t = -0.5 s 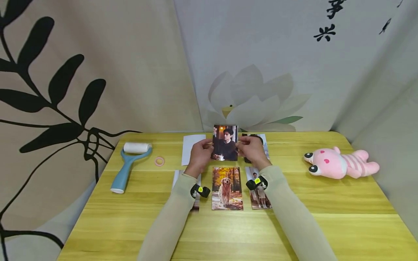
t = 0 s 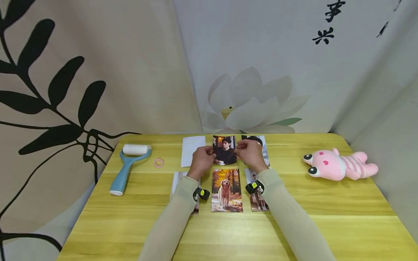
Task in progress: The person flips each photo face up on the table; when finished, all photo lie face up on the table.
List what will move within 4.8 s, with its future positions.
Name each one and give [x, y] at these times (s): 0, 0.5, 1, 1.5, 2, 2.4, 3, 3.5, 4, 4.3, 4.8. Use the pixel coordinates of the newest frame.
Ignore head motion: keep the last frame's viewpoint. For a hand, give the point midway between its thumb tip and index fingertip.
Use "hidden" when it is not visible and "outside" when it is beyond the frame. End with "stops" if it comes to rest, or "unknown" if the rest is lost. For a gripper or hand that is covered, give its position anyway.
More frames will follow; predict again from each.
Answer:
left hand: [211, 151] [212, 150] [206, 149] [190, 147] [182, 150] [183, 152] [184, 155] [183, 155] [185, 158] stops
right hand: [232, 147] [230, 149] [225, 148] [203, 148] [197, 149] stops

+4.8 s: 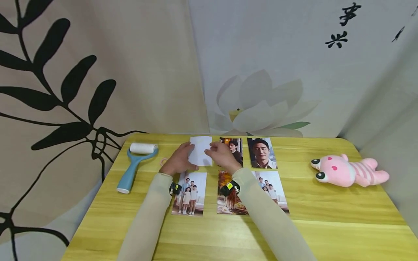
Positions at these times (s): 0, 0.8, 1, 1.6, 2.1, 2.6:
autumn dog photo with a white back: [201, 151] [200, 147] [201, 147] [200, 136] [201, 137] [199, 140]
left hand: [192, 155] [193, 153] [193, 153] [197, 142] [194, 142] [185, 142]
right hand: [204, 147] [205, 147] [204, 147] [200, 146] [195, 149] [206, 144]

